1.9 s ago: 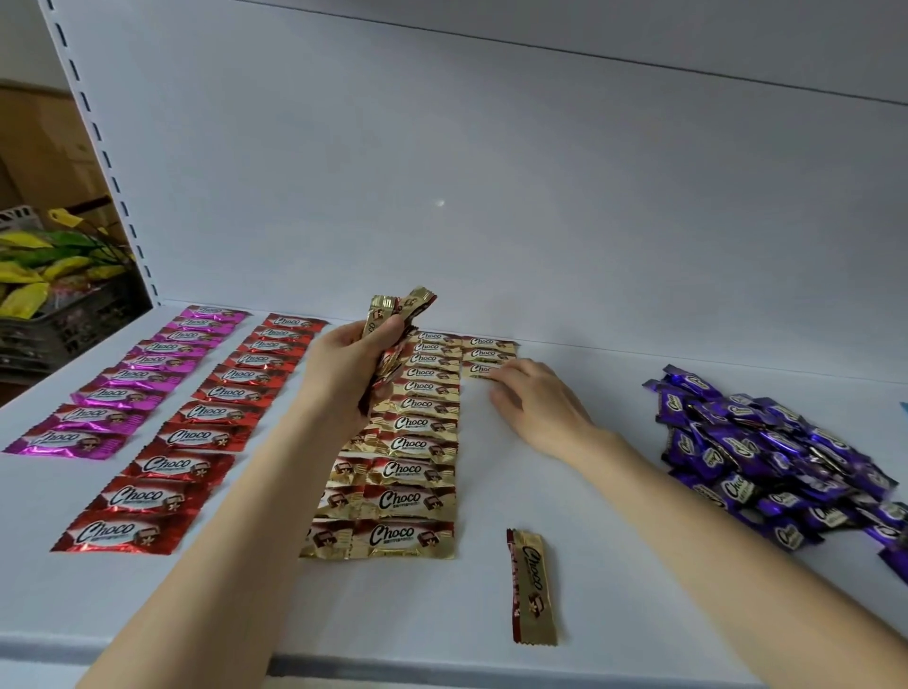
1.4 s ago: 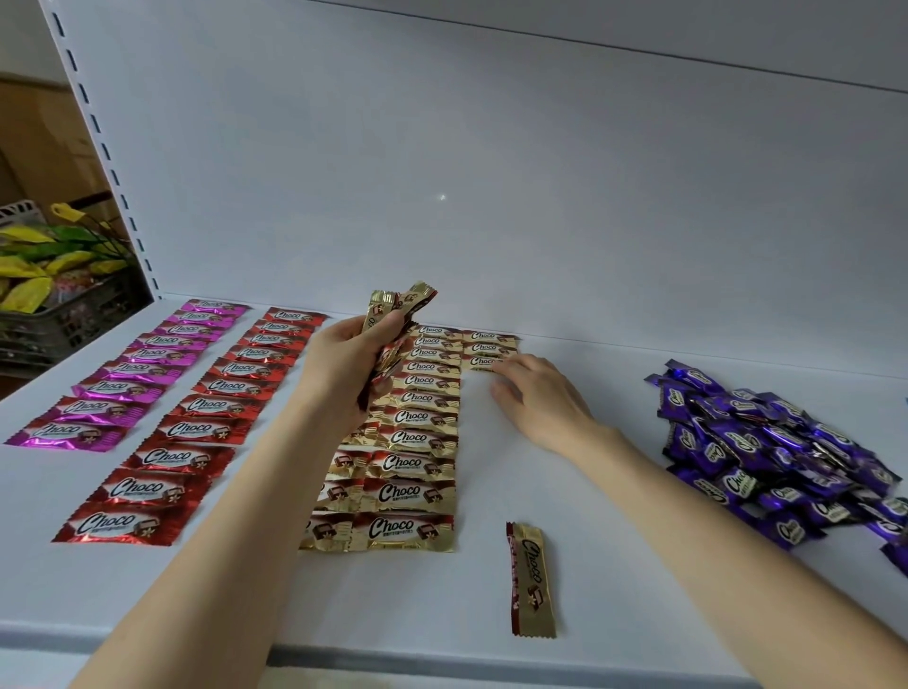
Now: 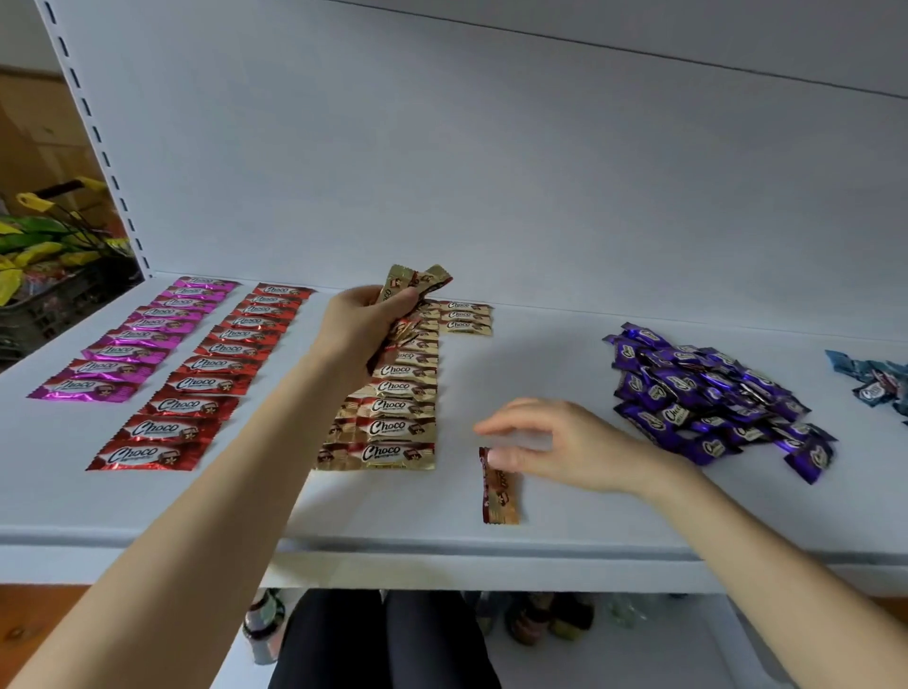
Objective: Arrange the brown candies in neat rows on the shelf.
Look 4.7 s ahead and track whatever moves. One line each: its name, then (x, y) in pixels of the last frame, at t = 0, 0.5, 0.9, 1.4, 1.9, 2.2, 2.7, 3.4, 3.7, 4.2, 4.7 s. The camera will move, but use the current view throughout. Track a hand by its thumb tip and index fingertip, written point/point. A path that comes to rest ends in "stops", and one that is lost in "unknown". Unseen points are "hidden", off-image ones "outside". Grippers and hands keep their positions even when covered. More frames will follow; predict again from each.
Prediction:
bunch of gold-brown Choco candies: (406, 305) (389, 316) (395, 317) (400, 314) (388, 296) (386, 287) (384, 293) (391, 301) (419, 315) (421, 319) (405, 311)
gold-brown Choco candy: (499, 486) (513, 438) (509, 434) (509, 411) (476, 363) (466, 347) (467, 339) stops
gold-brown Choco candy: hidden hidden hidden hidden hidden hidden hidden hidden hidden (458, 307) (486, 308)
left hand: (419, 293)/(416, 307) (402, 305)/(406, 317) (407, 307)/(410, 319) (412, 304)/(415, 315) (402, 284)/(406, 295) (397, 274)/(401, 286) (394, 280)/(397, 289) (401, 290)/(407, 297) (434, 312)/(437, 312) (443, 306)/(447, 313) (420, 296)/(422, 307)
right hand: (484, 459)/(467, 436) (507, 462)/(522, 447) (532, 439)/(526, 426) (513, 407)/(508, 384) (491, 358)/(479, 354) (482, 342)/(472, 343) (476, 342)/(469, 342) (477, 341)/(471, 334) (475, 296)/(465, 288) (483, 306)/(483, 295) (493, 318)/(495, 304)

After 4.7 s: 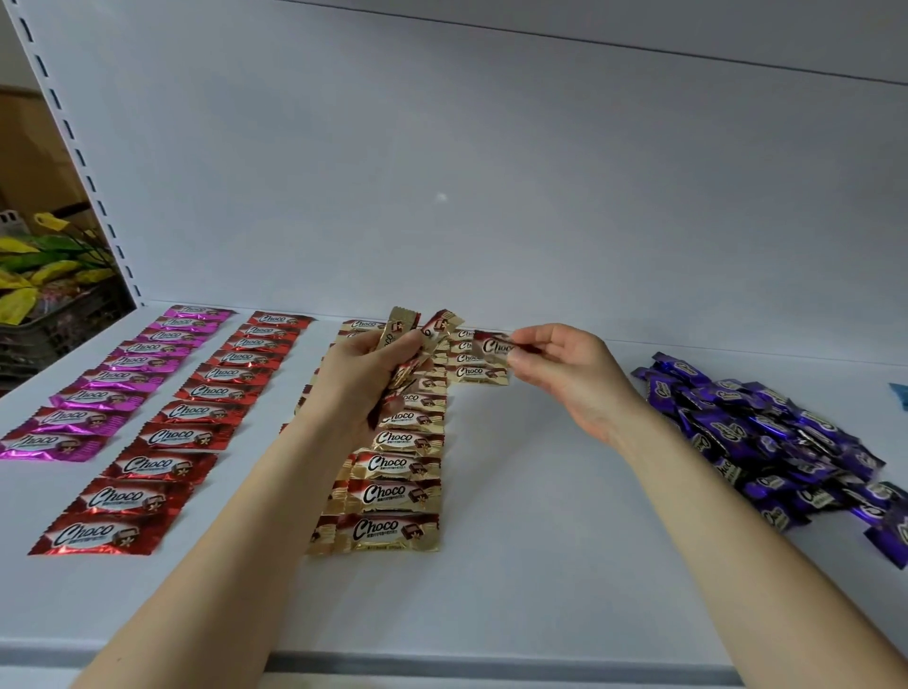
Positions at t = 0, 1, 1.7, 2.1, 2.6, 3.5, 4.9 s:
bunch of gold-brown Choco candies: (407, 352) (404, 351) (406, 351) (426, 370) (415, 367) (391, 358) (433, 399)
gold-brown Choco candy: (499, 347) (478, 389) stops
gold-brown Choco candy: hidden hidden hidden (467, 357) (473, 359) (477, 405) (478, 404)
left hand: (424, 335)/(427, 347) (421, 333)/(423, 345) (422, 337)/(423, 347) (453, 362)/(455, 369) (440, 355)/(439, 362) (413, 330)/(416, 349) (475, 378)/(477, 387)
right hand: (508, 357)/(510, 341) (493, 391)/(487, 388) (490, 383)/(484, 380) (481, 349)/(474, 347) (491, 353)/(492, 349) (488, 406)/(485, 400) (488, 348)/(485, 362)

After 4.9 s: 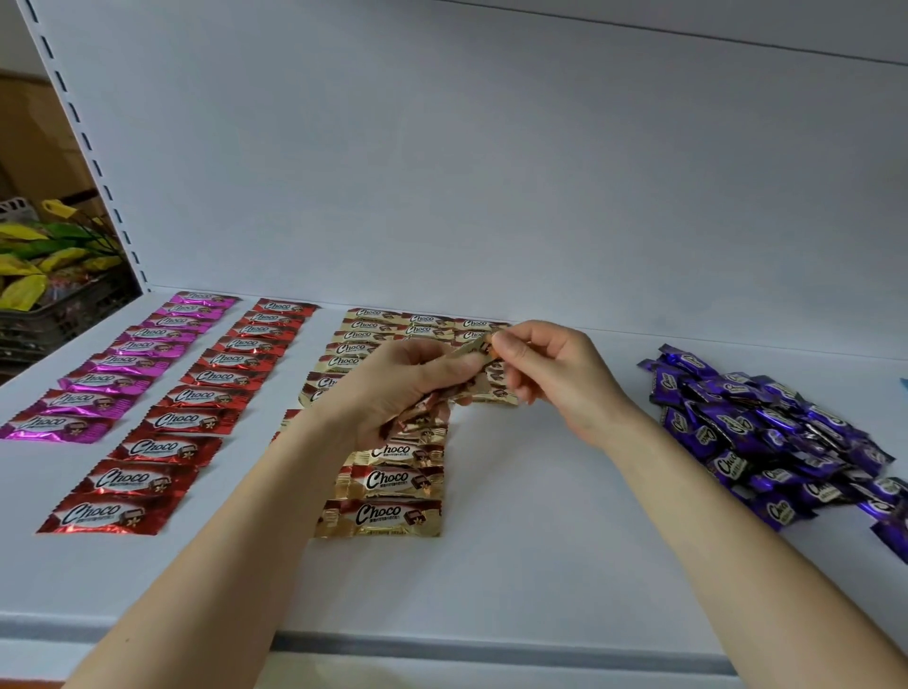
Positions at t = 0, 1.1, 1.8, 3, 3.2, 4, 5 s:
bunch of gold-brown Choco candies: (437, 386) (397, 359) (397, 363) (466, 396) (423, 379) (462, 437) (387, 376)
gold-brown Choco candy: (472, 352) (487, 422) (481, 411) stops
gold-brown Choco candy: hidden hidden hidden (499, 415) (520, 397) (509, 398) (491, 443)
left hand: (480, 366)/(482, 375) (419, 329)/(423, 334) (417, 333)/(423, 340) (469, 350)/(473, 365) (413, 342)/(419, 354) (466, 399)/(472, 407) (392, 368)/(397, 348)
right hand: (493, 336)/(490, 350) (500, 425)/(500, 410) (492, 413)/(493, 405) (503, 409)/(506, 412) (534, 398)/(527, 389) (527, 389)/(512, 392) (510, 445)/(502, 446)

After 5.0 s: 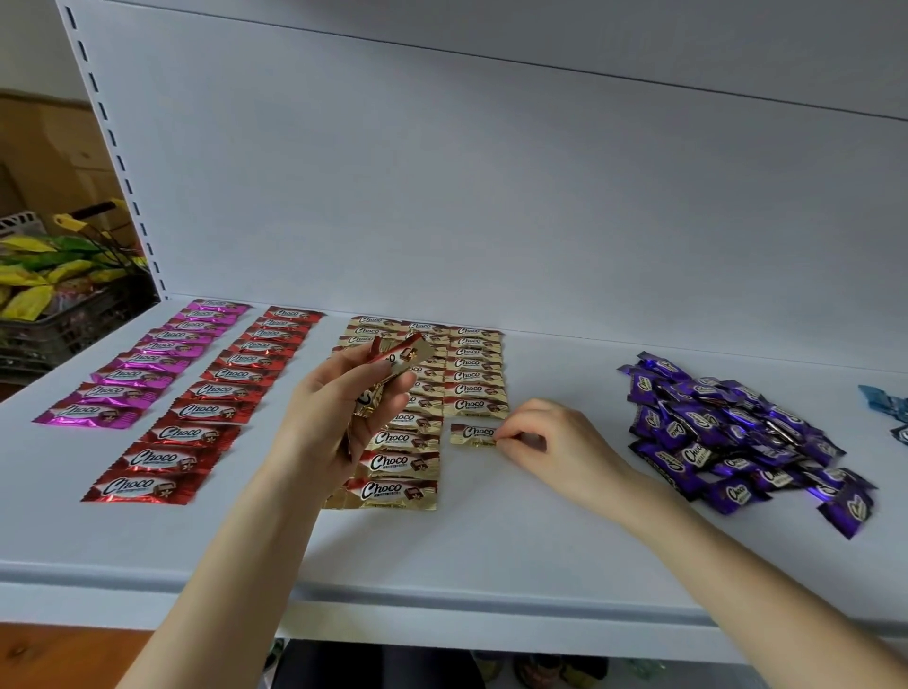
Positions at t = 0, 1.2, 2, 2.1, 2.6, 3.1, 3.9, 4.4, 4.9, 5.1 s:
bunch of gold-brown Choco candies: (390, 369) (406, 379) (416, 409) (423, 403) (369, 389) (383, 390) (391, 396) (411, 414) hidden hidden
gold-brown Choco candy: hidden hidden (480, 421) (494, 422) (497, 460) (480, 443) stops
gold-brown Choco candy: hidden hidden hidden hidden hidden hidden hidden (443, 399) (475, 418) (488, 438)
left hand: (395, 362)/(399, 345) (414, 375)/(403, 361) (449, 402)/(455, 388) (442, 397)/(449, 391) (381, 382)/(381, 364) (386, 387)/(384, 383) (388, 400)/(395, 382) (435, 406)/(433, 394) (434, 401)/(442, 415) (430, 400)/(447, 417)
right hand: (499, 435)/(492, 437) (506, 412)/(498, 409) (496, 418)/(492, 400) (503, 416)/(501, 403) (498, 460)/(495, 451) (476, 440)/(474, 432) (488, 442)/(488, 434) (507, 385)/(500, 374) (488, 420)/(487, 383) (487, 453)/(491, 426)

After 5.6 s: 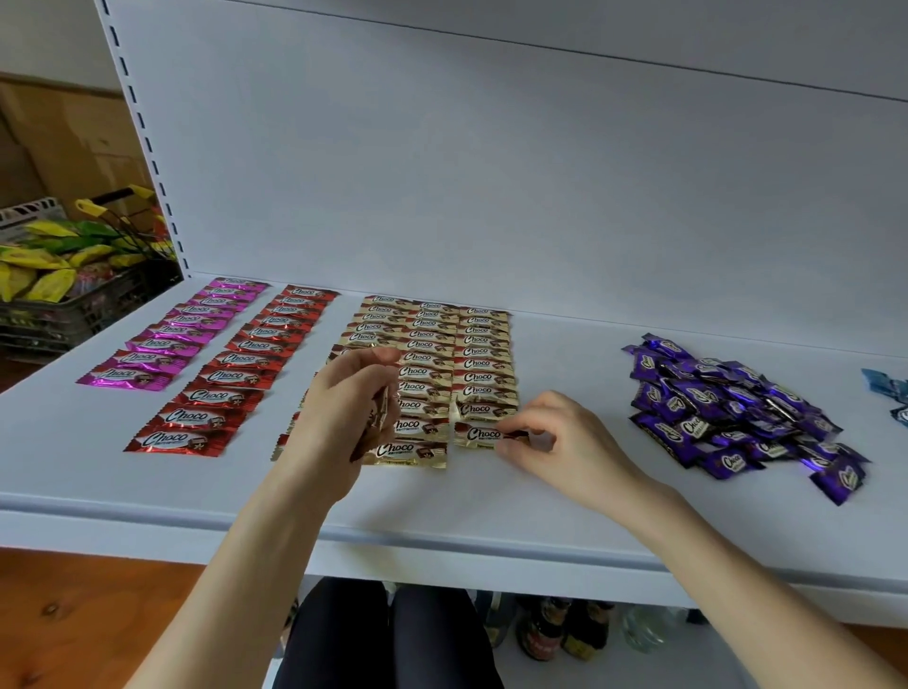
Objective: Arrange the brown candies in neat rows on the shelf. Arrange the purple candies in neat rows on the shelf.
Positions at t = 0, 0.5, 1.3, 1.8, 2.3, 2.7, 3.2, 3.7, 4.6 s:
gold-brown Choco candy: (376, 419) (379, 427) (480, 382) (504, 408) (499, 466) (485, 458) stops
left hand: (391, 379)/(402, 361) (407, 356)/(408, 358) (451, 341)/(456, 343) (464, 405)/(464, 377) (451, 509)/(434, 511) (445, 509)/(435, 506) (443, 506)/(434, 504) (437, 501)/(430, 504) (760, 472)/(689, 388)
right hand: (495, 437)/(490, 421) (496, 434)/(492, 424) (496, 391)/(492, 389) (511, 424)/(508, 384) (511, 476)/(503, 447) (502, 464)/(492, 450) (504, 465)/(499, 451) (543, 422)/(540, 430) (781, 423)/(768, 419)

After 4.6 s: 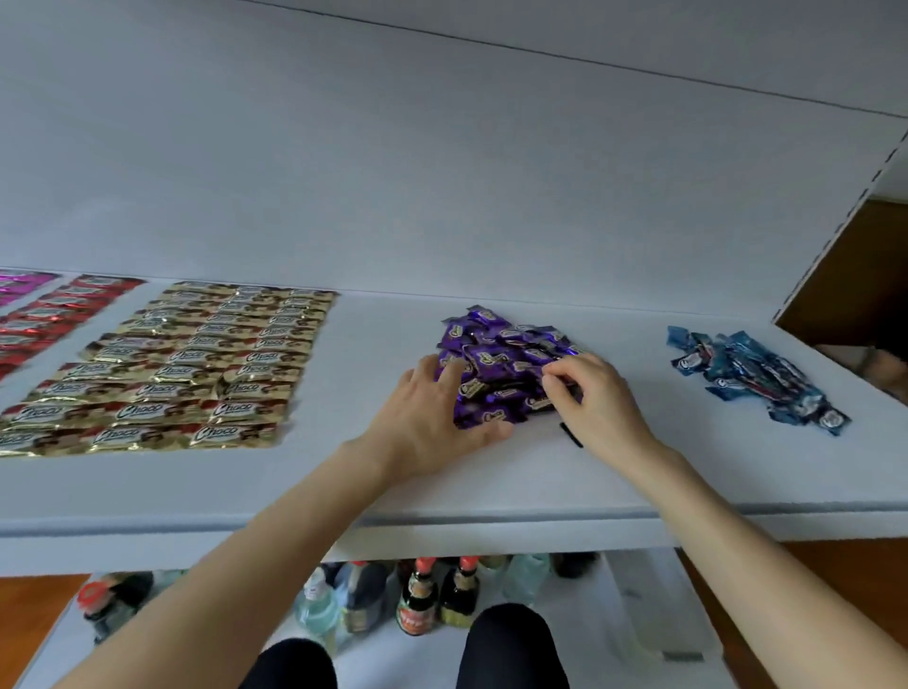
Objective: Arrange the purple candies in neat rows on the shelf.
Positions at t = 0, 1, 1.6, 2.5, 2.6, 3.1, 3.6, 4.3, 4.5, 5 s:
bunch of purple Choco candies: (475, 398) (412, 366) (401, 353) (321, 293) (320, 294) (301, 298) (311, 304) (323, 307) stops
purple Choco candy: hidden (424, 345) (426, 319) (389, 320) (388, 320) (381, 305) stops
left hand: (509, 423)/(467, 351) (413, 370)/(413, 383) (408, 337)/(422, 347) (320, 272)/(335, 278) (318, 272)/(333, 278) (298, 274)/(315, 280) (310, 280)/(325, 286) (323, 283)/(336, 291) stops
right hand: (549, 377)/(543, 375) (540, 386)/(533, 373) (450, 307)/(449, 306) (391, 286)/(388, 286) (390, 300)/(399, 302) (396, 306)/(388, 311) (397, 299)/(398, 305) (399, 296)/(396, 309) (399, 293)/(400, 303) (400, 292)/(403, 303)

